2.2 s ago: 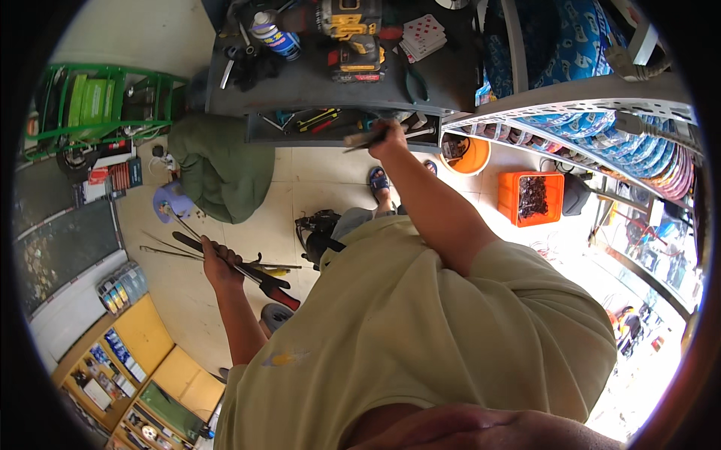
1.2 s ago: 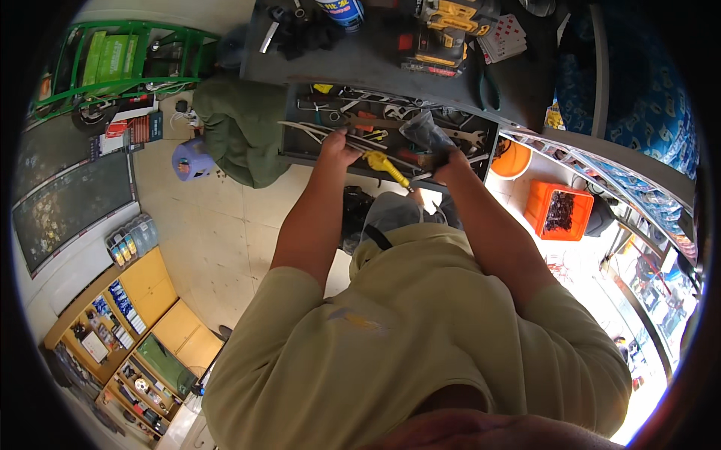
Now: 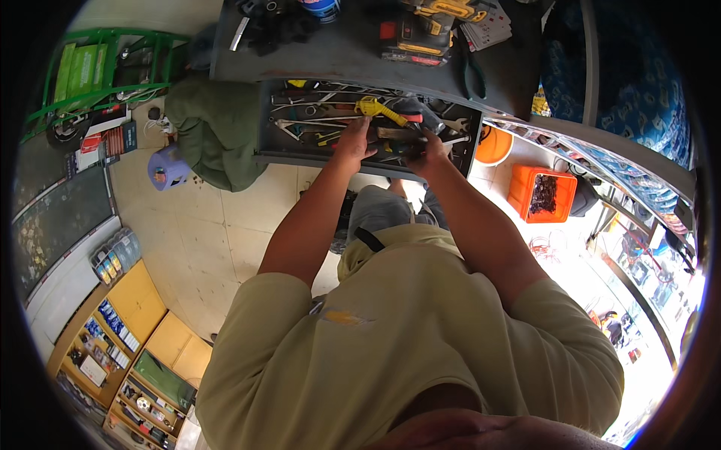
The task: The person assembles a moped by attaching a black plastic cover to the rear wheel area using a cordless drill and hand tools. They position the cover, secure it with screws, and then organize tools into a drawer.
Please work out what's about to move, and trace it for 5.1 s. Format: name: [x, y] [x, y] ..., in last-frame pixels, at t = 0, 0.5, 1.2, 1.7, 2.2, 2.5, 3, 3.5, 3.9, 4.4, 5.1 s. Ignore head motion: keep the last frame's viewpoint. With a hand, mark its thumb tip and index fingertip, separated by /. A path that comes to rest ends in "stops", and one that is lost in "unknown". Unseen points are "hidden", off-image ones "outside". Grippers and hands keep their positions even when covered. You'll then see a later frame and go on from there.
grey metal tool drawer: [367, 130] [367, 130] [367, 130] [367, 130] [367, 130] [367, 130] [367, 130] [367, 130] [367, 130] [367, 133] [358, 93]
bunch of long metal tools with yellow and red handles: [366, 109] [370, 108] [353, 103] [352, 113] [349, 119] [350, 126] [356, 132] [348, 130] [348, 130] [348, 130] hidden
wooden-handled hammer: [400, 134] [409, 132] [404, 125] [406, 132] [413, 132] [414, 102] [429, 109] [429, 109] [418, 102] [428, 104] hidden
left hand: [371, 121]/[372, 120] [390, 138]/[384, 121] [374, 131]/[369, 112] [333, 138]/[311, 118] [370, 128]/[379, 107] [370, 139]/[378, 128] [393, 135]/[397, 118] [357, 92]/[348, 87] [309, 124]/[294, 110] [303, 156]/[306, 163] [303, 103]/[321, 91]
right hand: [425, 128]/[414, 131] [430, 135]/[427, 143] [433, 136]/[431, 145] [428, 138]/[428, 125] [437, 142]/[438, 128] [441, 122]/[443, 109] [459, 167]/[460, 161] [452, 133]/[449, 137] [445, 108]/[441, 99] [393, 143]/[397, 133] [503, 199]/[500, 197]

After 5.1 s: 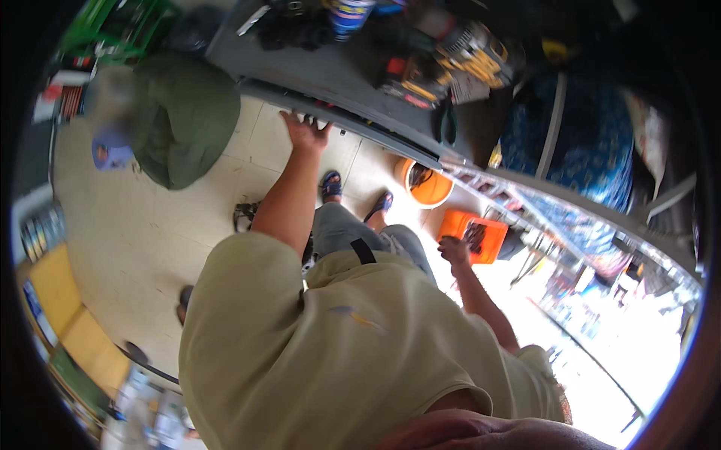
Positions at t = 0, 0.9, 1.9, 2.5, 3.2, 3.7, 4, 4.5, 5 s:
grey metal tool drawer: [336, 116] [362, 125] [362, 125] [362, 125] [362, 125] [362, 125] [362, 125] [337, 121] [322, 153]
green-handled screwdriver: hidden hidden [345, 326] [382, 323] [427, 209] [467, 212] [470, 237] [446, 196] [375, 171]
left hand: [278, 112]/[294, 106] [343, 312]/[340, 309] [367, 336]/[365, 336] [386, 326]/[386, 325] [363, 321]/[362, 315] [303, 236]/[296, 236] [328, 111]/[342, 109] [314, 113]/[337, 112] [302, 180]/[317, 170]
right hand: [443, 238]/[440, 236] [451, 198]/[446, 196] [388, 274]/[388, 272] [402, 316]/[395, 314] [426, 222]/[429, 212] [452, 214]/[453, 202] [472, 245]/[473, 232] [448, 206]/[450, 193] [393, 197]/[395, 176]

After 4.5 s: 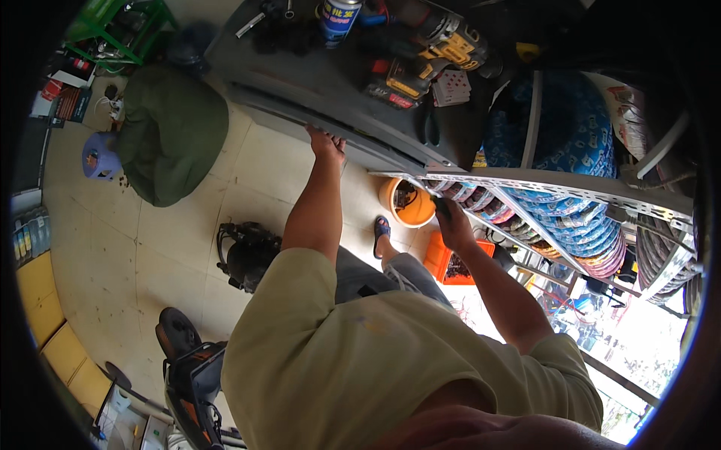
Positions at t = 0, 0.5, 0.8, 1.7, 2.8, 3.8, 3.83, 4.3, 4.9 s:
grey metal tool drawer: [327, 126] [310, 159] [322, 155] [359, 125] stops
green-handled screwdriver: [436, 201] [363, 182] [362, 170] hidden hidden hidden hidden hidden hidden
teal cordless impact wrench: [372, 333] [372, 333] [372, 333] [372, 333] [392, 341] [302, 148] [301, 126] [327, 32] [355, 35]
black cordless impact wrench: [370, 322] [370, 322] [370, 322] [370, 322] [394, 304] [527, 165] [527, 156] [507, 105] [506, 97]
left hand: [304, 124]/[325, 124] [289, 191]/[304, 183] [297, 165]/[314, 155] [411, 364]/[414, 364] [395, 336]/[391, 338] [321, 125]/[269, 116] [321, 101]/[272, 93] outside outside
right hand: [438, 212]/[440, 199] [381, 207]/[383, 186] [434, 241]/[434, 233] [444, 236]/[445, 231] [402, 307]/[397, 296] [529, 161]/[541, 126] [526, 154]/[540, 122] [506, 91]/[524, 87] [509, 79]/[523, 76]

